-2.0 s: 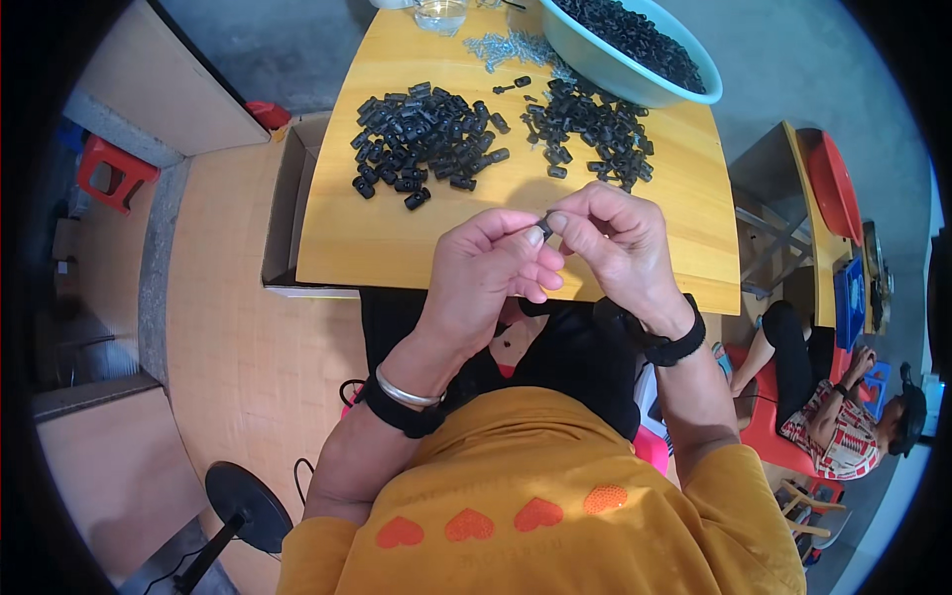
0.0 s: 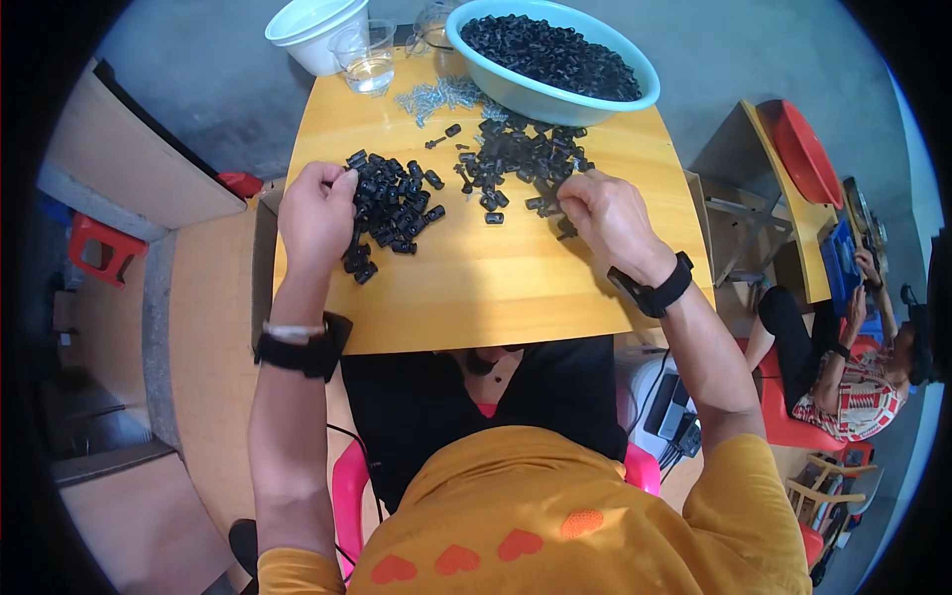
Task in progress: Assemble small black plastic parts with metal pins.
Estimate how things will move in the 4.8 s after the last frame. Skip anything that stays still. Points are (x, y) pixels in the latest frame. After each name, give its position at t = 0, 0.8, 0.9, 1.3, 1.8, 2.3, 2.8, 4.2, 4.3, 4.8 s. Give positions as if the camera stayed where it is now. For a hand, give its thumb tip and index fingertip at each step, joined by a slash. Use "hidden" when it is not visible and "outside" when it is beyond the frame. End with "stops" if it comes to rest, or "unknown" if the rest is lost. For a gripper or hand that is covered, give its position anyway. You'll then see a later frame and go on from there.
black plastic barrel housing: hidden (477, 279) (470, 282) (480, 301) (479, 300) (465, 284) (472, 287) (469, 291) (455, 273) (466, 209)
small metal spring: hidden hidden hidden hidden hidden hidden hidden (471, 133) (468, 135) (467, 195)
left hand: (348, 178)/(345, 184) (458, 276)/(472, 286) (450, 284)/(468, 291) (469, 307)/(483, 305) (478, 304)/(485, 294) (469, 290)/(468, 282) (474, 299)/(473, 290) (469, 300)/(472, 290) (457, 284)/(460, 275) (462, 215)/(470, 203)
right hand: (571, 204)/(569, 201) (490, 287)/(482, 272) (492, 288)/(481, 268) (494, 300)/(485, 293) (491, 303)/(487, 303) (581, 222)/(578, 219) (520, 161)/(517, 161) (484, 136)/(488, 136) (482, 139)/(485, 140) (488, 199)/(486, 203)

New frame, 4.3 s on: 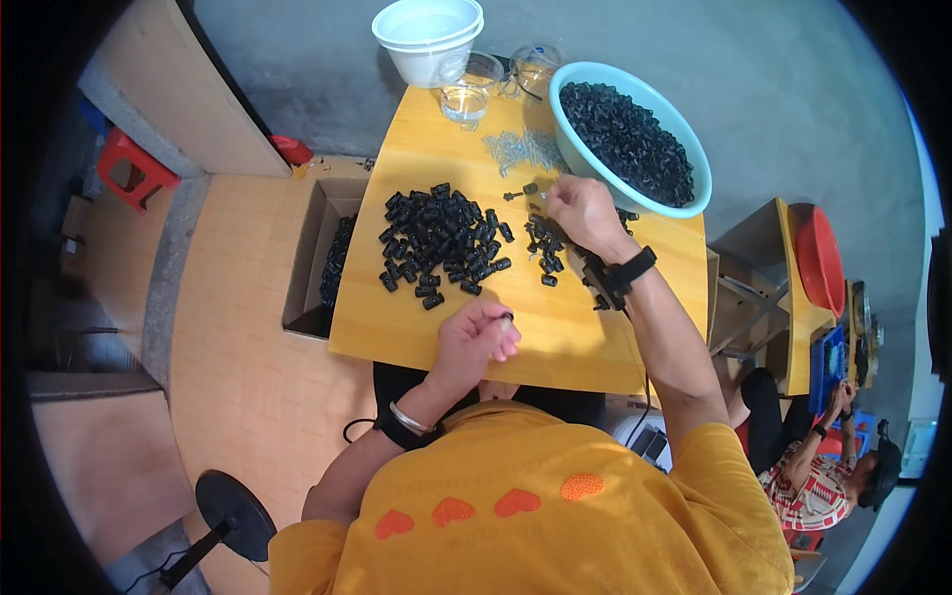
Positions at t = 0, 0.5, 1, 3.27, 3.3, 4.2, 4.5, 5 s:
black plastic barrel housing: (507, 317) (537, 275) (561, 297) (533, 281) (533, 284) (543, 311) (541, 313) (534, 320)
small metal spring: (543, 195) (539, 261) (564, 278) hidden hidden hidden hidden hidden
left hand: (508, 327)/(511, 319) (533, 280)/(540, 269) (557, 305)/(560, 292) (533, 284)/(537, 280) (533, 287)/(537, 282) (539, 315)/(543, 311) (537, 317)/(539, 313) (530, 318)/(534, 320)
right hand: (554, 203)/(555, 202) (555, 270)/(551, 271) (573, 281)/(569, 285) (572, 261)/(575, 259) (572, 268)/(574, 265) (555, 304)/(557, 310) (551, 309)/(552, 316) (551, 339)/(546, 326)

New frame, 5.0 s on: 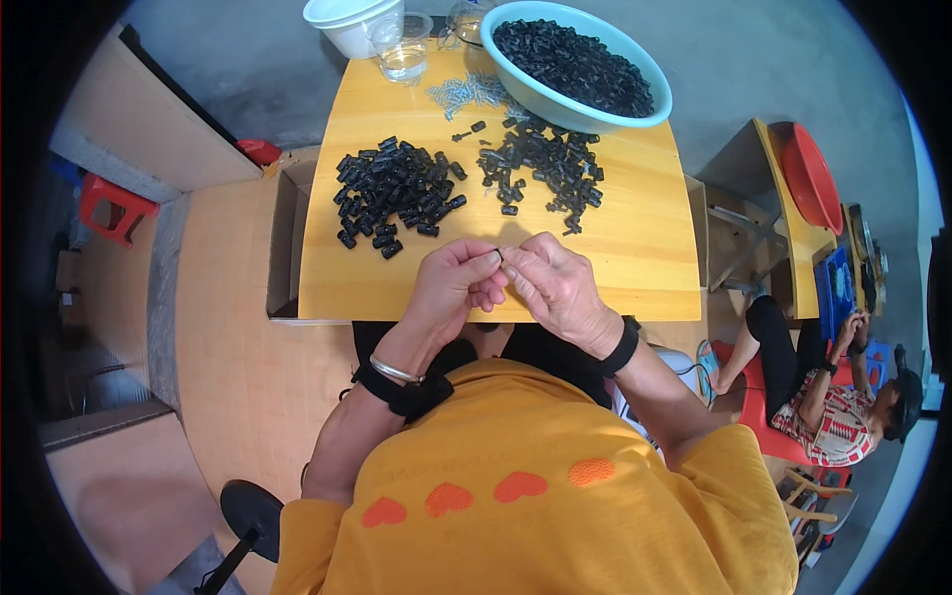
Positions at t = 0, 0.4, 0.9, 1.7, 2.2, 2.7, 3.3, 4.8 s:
small black plastic plunger: hidden hidden (550, 205) (513, 239) (508, 240) (503, 239) hidden hidden
left hand: (493, 253)/(498, 256) (493, 246)/(497, 245) (489, 242)/(493, 242) (501, 249)/(507, 237) (500, 250)/(505, 241) (496, 248)/(500, 240) (494, 252)/(502, 253) (490, 255)/(499, 257)
right hand: (516, 270)/(508, 256) (545, 251)/(538, 240) (565, 206)/(563, 200) (525, 232)/(521, 233) (520, 237)/(516, 236) (509, 231)/(505, 239) (507, 242)/(506, 242) (493, 276)/(499, 243)

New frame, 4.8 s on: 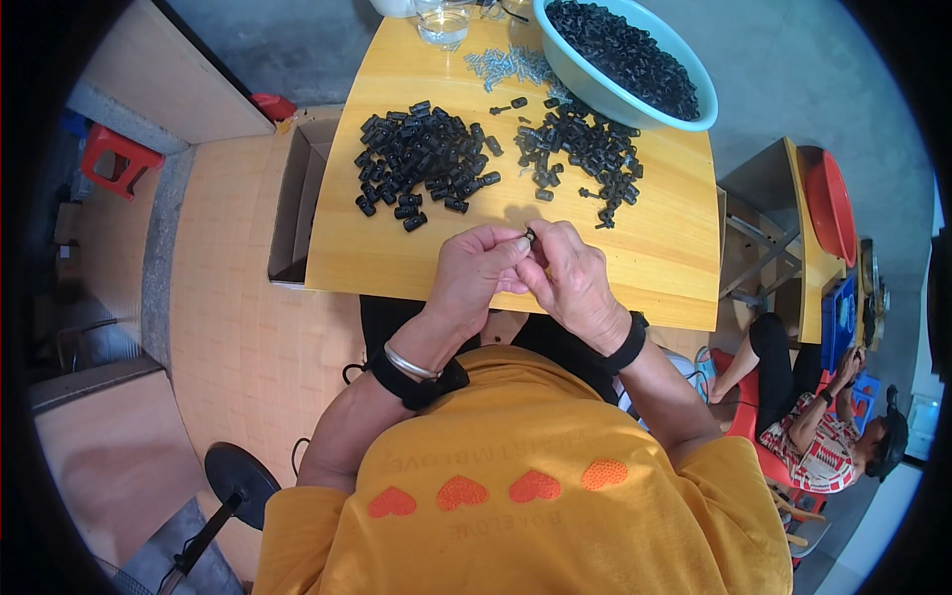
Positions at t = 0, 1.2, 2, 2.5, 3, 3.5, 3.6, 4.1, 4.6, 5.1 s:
left hand: (522, 240)/(530, 242) (437, 135)/(430, 140) (516, 189)/(518, 189) (519, 192)/(525, 198) (505, 204)/(510, 211) (506, 206)/(516, 214) (505, 206)/(516, 213) (510, 232)/(527, 241) (513, 236)/(515, 244) (524, 204)/(517, 208)
right hand: (522, 262)/(533, 228) (573, 180)/(566, 169) (544, 195)/(541, 198) (534, 195)/(531, 195) (569, 170)/(570, 171) (543, 138)/(545, 133) (545, 138)/(549, 135) (525, 234)/(523, 228) (590, 195)/(590, 194) (561, 180)/(561, 176)

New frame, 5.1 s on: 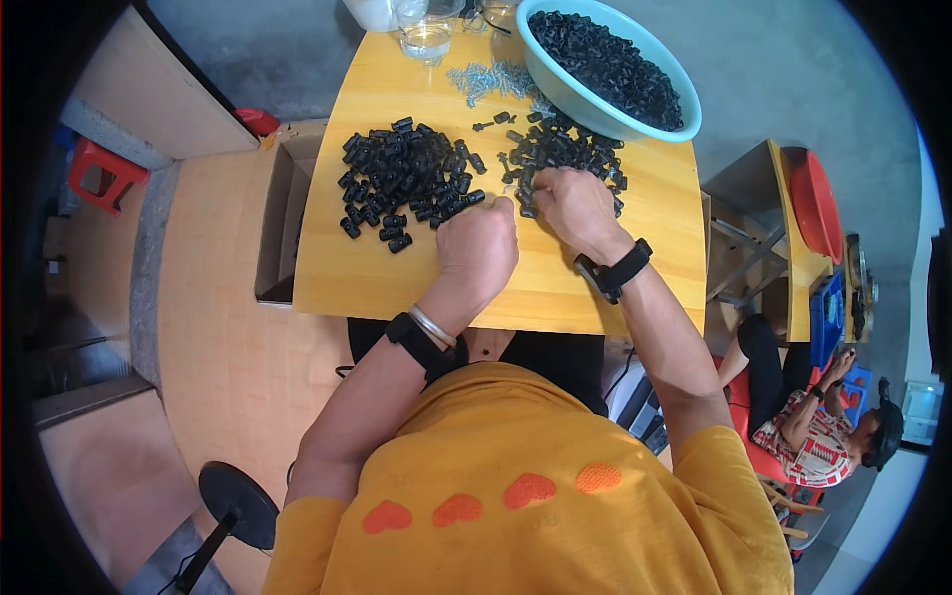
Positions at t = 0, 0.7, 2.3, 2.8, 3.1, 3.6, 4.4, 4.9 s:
black plastic barrel housing: hidden (525, 246) (461, 255) (460, 251) (492, 265) (506, 272) (501, 276) (503, 266)
small metal spring: hidden hidden hidden (499, 200) (496, 244) (508, 259) hidden hidden
left hand: (509, 222)/(501, 226) (508, 248)/(519, 230) (460, 261)/(462, 255) (461, 259)/(464, 246) (492, 272)/(496, 257) (509, 280)/(508, 269) (496, 270)/(503, 268) (498, 265)/(503, 263)
right hand: (545, 196)/(545, 192) (533, 251)/(529, 246) (494, 179)/(493, 176) (504, 203)/(504, 200) (510, 248)/(506, 237) (518, 264)/(515, 255) (513, 285)/(510, 268) (579, 200)/(579, 201)

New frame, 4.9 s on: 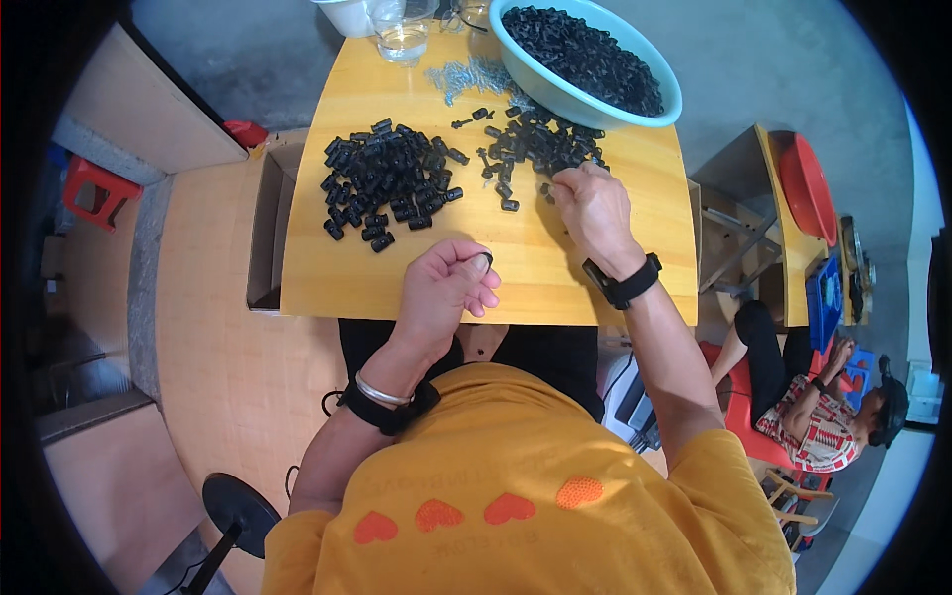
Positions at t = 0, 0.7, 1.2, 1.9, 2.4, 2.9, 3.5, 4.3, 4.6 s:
black plastic barrel housing: (486, 259) (481, 259) (480, 268) (480, 267) (480, 270) (479, 282) hidden hidden hidden
small black plastic plunger: (549, 196) (491, 242) (477, 265) hidden hidden hidden hidden hidden hidden
black plastic barrel housing: (510, 205) (510, 205) (510, 205) (510, 205) (510, 205) (510, 205) (510, 205) (490, 234) (485, 248)
left hand: (481, 258)/(486, 256) (474, 265)/(483, 254) (478, 277)/(481, 266) (472, 266)/(481, 269) (470, 265)/(478, 272) (468, 269)/(476, 280) (413, 199)/(417, 203) (475, 245)/(480, 225) (475, 258)/(482, 242)
right hand: (562, 190)/(562, 191) (502, 243)/(498, 237) (493, 262)/(487, 261) (488, 266)/(485, 260) (482, 292)/(485, 265) (477, 297)/(486, 285) (501, 255)/(501, 228) (501, 246)/(493, 242) (495, 260)/(484, 260)

